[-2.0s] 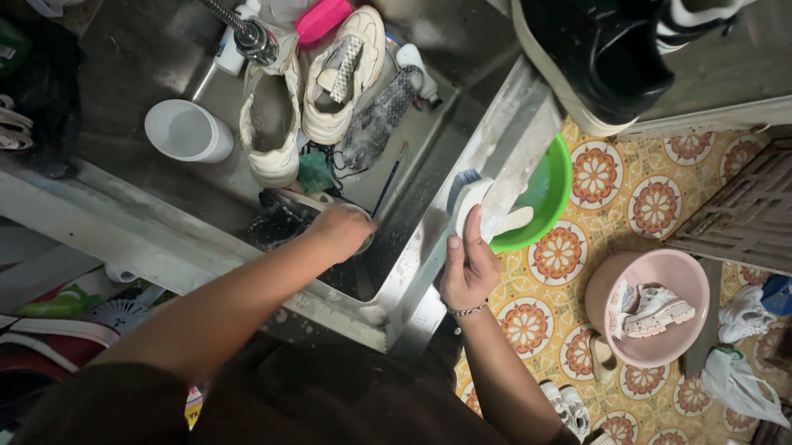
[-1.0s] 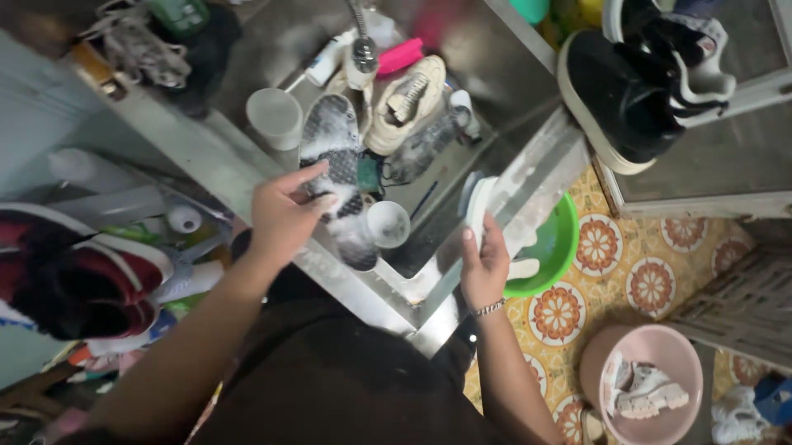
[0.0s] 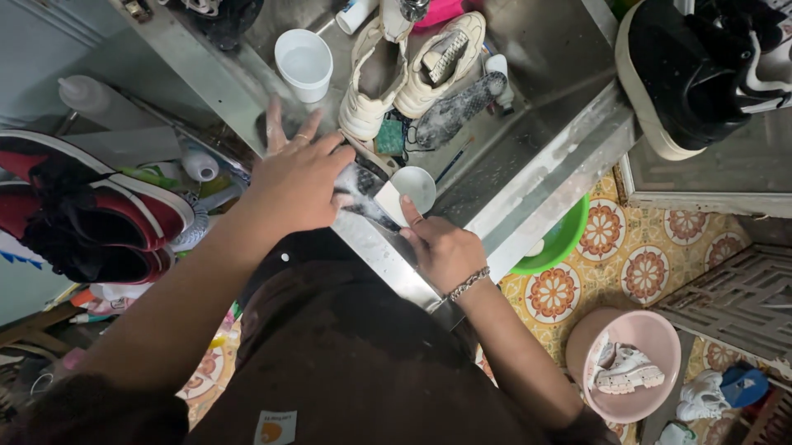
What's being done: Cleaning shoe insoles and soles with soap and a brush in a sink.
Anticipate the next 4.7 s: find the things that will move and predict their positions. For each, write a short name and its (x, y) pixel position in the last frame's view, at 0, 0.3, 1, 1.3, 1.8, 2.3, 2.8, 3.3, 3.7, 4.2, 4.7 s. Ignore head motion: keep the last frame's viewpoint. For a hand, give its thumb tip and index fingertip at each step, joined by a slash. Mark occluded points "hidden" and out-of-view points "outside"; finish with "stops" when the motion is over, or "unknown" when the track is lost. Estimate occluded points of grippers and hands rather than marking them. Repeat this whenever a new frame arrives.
white scrub brush with blue bristles: (392, 203) (410, 204) (493, 215) (510, 201) (502, 208) (523, 189) (486, 221) (522, 197) (494, 209) (543, 186) (490, 205)
dark soapy insole: (344, 183) (355, 208) (462, 234) (460, 235) (458, 235) (457, 233) (454, 231) (465, 229) (474, 217) (474, 223) (485, 214)
left hand: (338, 204)/(346, 159) (369, 217)/(358, 187) (471, 239)/(492, 183) (462, 240)/(489, 189) (457, 240)/(475, 204) (463, 242)/(474, 209) (464, 239)/(465, 219) (467, 249)/(488, 198) (460, 279)/(478, 242) (429, 263)/(470, 253) (436, 251)/(480, 245)
right hand: (404, 236)/(401, 198) (422, 237)/(421, 201) (488, 254)/(506, 218) (496, 250)/(523, 210) (477, 258)/(518, 222) (497, 225)/(542, 197) (477, 258)/(501, 229) (526, 246)/(534, 201) (497, 256)/(509, 210) (546, 224)/(537, 228) (505, 242)/(508, 205)

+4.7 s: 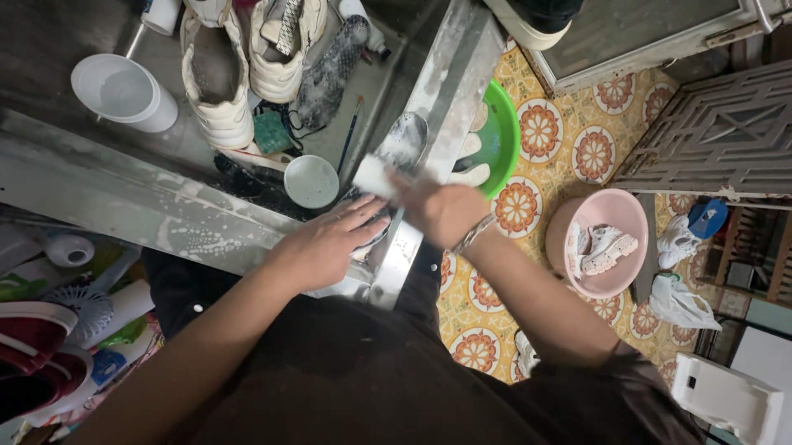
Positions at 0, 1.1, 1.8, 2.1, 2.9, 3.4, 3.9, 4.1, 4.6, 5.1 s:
white scrub brush with blue bristles: (375, 177) (382, 166) (459, 133) (458, 154) (387, 177) (333, 195) (329, 217) (312, 233) (316, 238) (320, 226)
dark soapy insole: (386, 183) (382, 188) (384, 185) (373, 203) (177, 222) (270, 178) (315, 191) (309, 183) stops
left hand: (343, 246)/(383, 220) (340, 243)/(385, 221) (382, 214)/(393, 196) (398, 133)/(420, 118) (213, 299)/(209, 270) (300, 253)/(273, 202) (328, 248)/(308, 192) (327, 244)/(303, 188) (324, 245)/(299, 188) (321, 251)/(302, 192)
right hand: (408, 206)/(390, 169) (418, 202)/(399, 166) (462, 171)/(467, 147) (462, 183)/(467, 159) (319, 192)/(320, 189) (363, 227)/(351, 202) (352, 245)/(338, 213) (354, 257)/(332, 227) (355, 263)/(339, 237) (352, 260)/(338, 232)

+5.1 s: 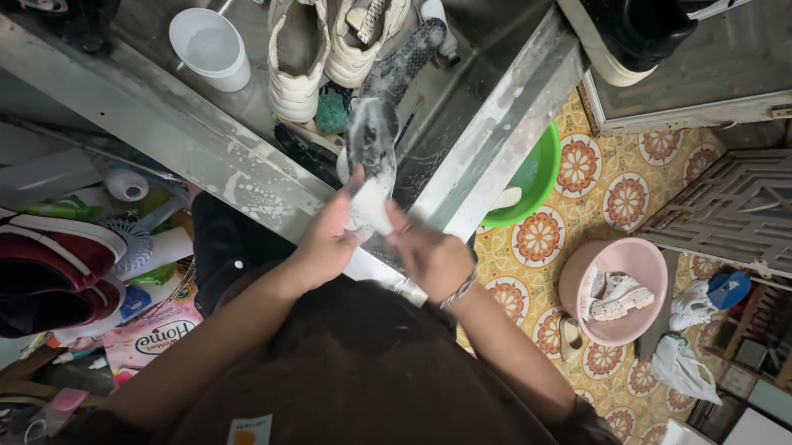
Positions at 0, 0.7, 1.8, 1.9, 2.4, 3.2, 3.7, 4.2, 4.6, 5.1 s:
white scrub brush with blue bristles: (372, 205) (384, 205) (387, 207) (369, 218) (395, 196) (346, 238) (343, 225) (358, 196) (336, 239) (339, 232)
dark soapy insole: (371, 164) (366, 163) (370, 165) (375, 167) (372, 180) (361, 201) (355, 191) (355, 188) (363, 196) (359, 197)
left hand: (365, 229)/(362, 169) (367, 227)/(352, 167) (358, 234)/(362, 171) (362, 233)/(364, 173) (367, 240)/(372, 185) (342, 247)/(343, 196) (342, 244)/(342, 185) (344, 247)/(337, 182) (343, 249)/(338, 184) (344, 241)/(348, 192)
right hand: (395, 244)/(389, 215) (398, 239)/(394, 206) (399, 243)/(393, 215) (395, 247)/(387, 218) (407, 237)/(402, 209) (382, 265)/(366, 244) (377, 254)/(362, 226) (387, 240)/(373, 228) (388, 256)/(370, 245) (383, 248)/(363, 231)

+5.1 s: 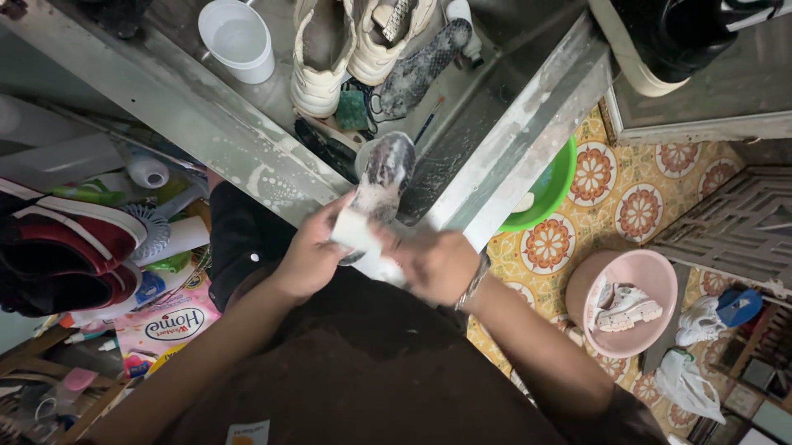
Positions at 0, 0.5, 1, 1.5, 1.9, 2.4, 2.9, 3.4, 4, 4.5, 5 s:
white scrub brush with blue bristles: (355, 231) (374, 210) (391, 202) (381, 203) (340, 226) (351, 202) (374, 188) (378, 189) (399, 149) (400, 155) (401, 161)
dark soapy insole: (375, 197) (377, 204) (380, 208) (374, 209) (349, 216) (346, 219) (345, 225) (349, 222) (300, 193) (321, 162) (299, 128)
left hand: (359, 239)/(365, 191) (355, 238)/(361, 190) (356, 238)/(358, 189) (342, 246)/(348, 193) (311, 268)/(314, 214) (308, 272)/(306, 221) (308, 274)/(311, 217) (312, 270)/(310, 219) (271, 255)/(253, 216) (305, 230)/(322, 176) (302, 104)/(287, 69)
right hand: (398, 249)/(379, 231) (405, 247)/(386, 218) (421, 245)/(405, 236) (407, 244)/(387, 210) (375, 252)/(357, 226) (382, 244)/(368, 225) (404, 236)/(387, 224) (401, 229)/(384, 211) (416, 170)/(411, 150) (394, 181)/(395, 177) (421, 180)/(419, 162)

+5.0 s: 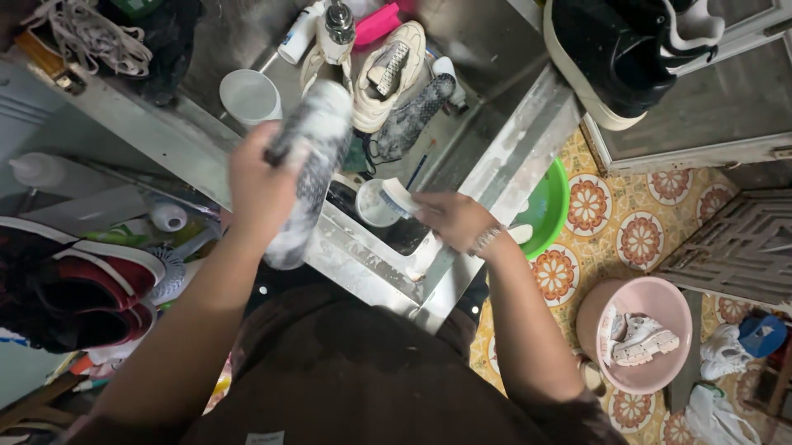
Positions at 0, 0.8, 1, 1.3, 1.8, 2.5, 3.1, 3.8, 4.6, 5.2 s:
white scrub brush with blue bristles: (398, 198) (344, 236) (357, 239) (423, 228) (411, 223) (379, 247) (389, 250) (387, 249) (385, 249) (381, 258)
dark soapy insole: (307, 173) (339, 245) (361, 251) (399, 217) (387, 203) (395, 185) (398, 193) (389, 194) (379, 191) (396, 194)
left hand: (309, 153)/(297, 125) (290, 251)/(274, 226) (324, 279)/(322, 267) (373, 280)/(387, 244) (378, 266)/(379, 207) (377, 254)/(380, 193) (386, 254)/(383, 196) (382, 259)/(380, 199) (383, 258)/(370, 195) (387, 262)/(376, 199)
right hand: (418, 214)/(416, 199) (373, 267)/(355, 226) (377, 268)/(370, 230) (429, 266)/(430, 229) (420, 259)/(418, 233) (408, 273)/(400, 243) (402, 284)/(400, 251) (415, 277)/(417, 235) (411, 274)/(413, 242) (400, 290)/(396, 257)

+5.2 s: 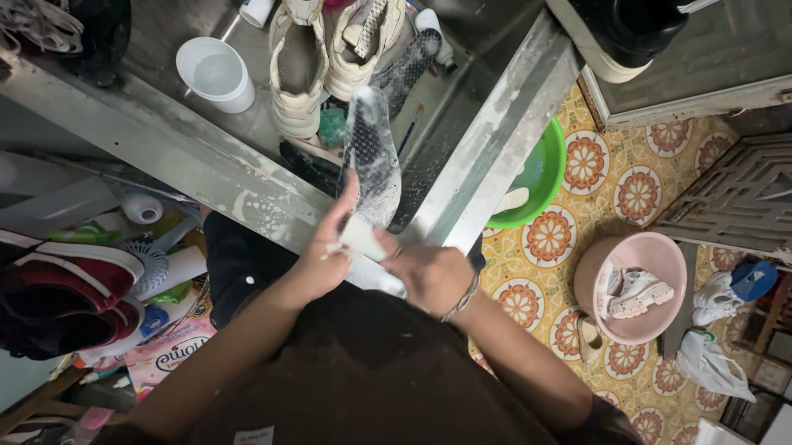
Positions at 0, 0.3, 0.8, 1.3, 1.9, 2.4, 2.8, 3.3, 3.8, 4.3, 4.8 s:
white scrub brush with blue bristles: (361, 236) (374, 224) (373, 233) (367, 242) (386, 228) (379, 223) (401, 200) (389, 216) (370, 231) (365, 226) (382, 197)
dark soapy insole: (372, 167) (371, 170) (371, 174) (383, 163) (384, 174) (389, 171) (391, 184) (394, 182) (394, 192) (376, 207) (370, 218)
left hand: (368, 239)/(351, 173) (366, 243)/(358, 177) (366, 240)/(355, 176) (372, 241)/(363, 177) (371, 242)/(373, 184) (362, 232)/(372, 172) (361, 248)/(366, 179) (352, 253)/(367, 180) (364, 249)/(365, 182) stops
right hand: (384, 268)/(377, 234) (393, 261)/(380, 227) (395, 264)/(382, 236) (398, 265)/(384, 240) (401, 261)/(394, 229) (402, 253)/(400, 242) (415, 241)/(408, 232) (402, 257)/(391, 224) (405, 255)/(386, 234) (404, 245)/(395, 236) (408, 224)/(395, 196)

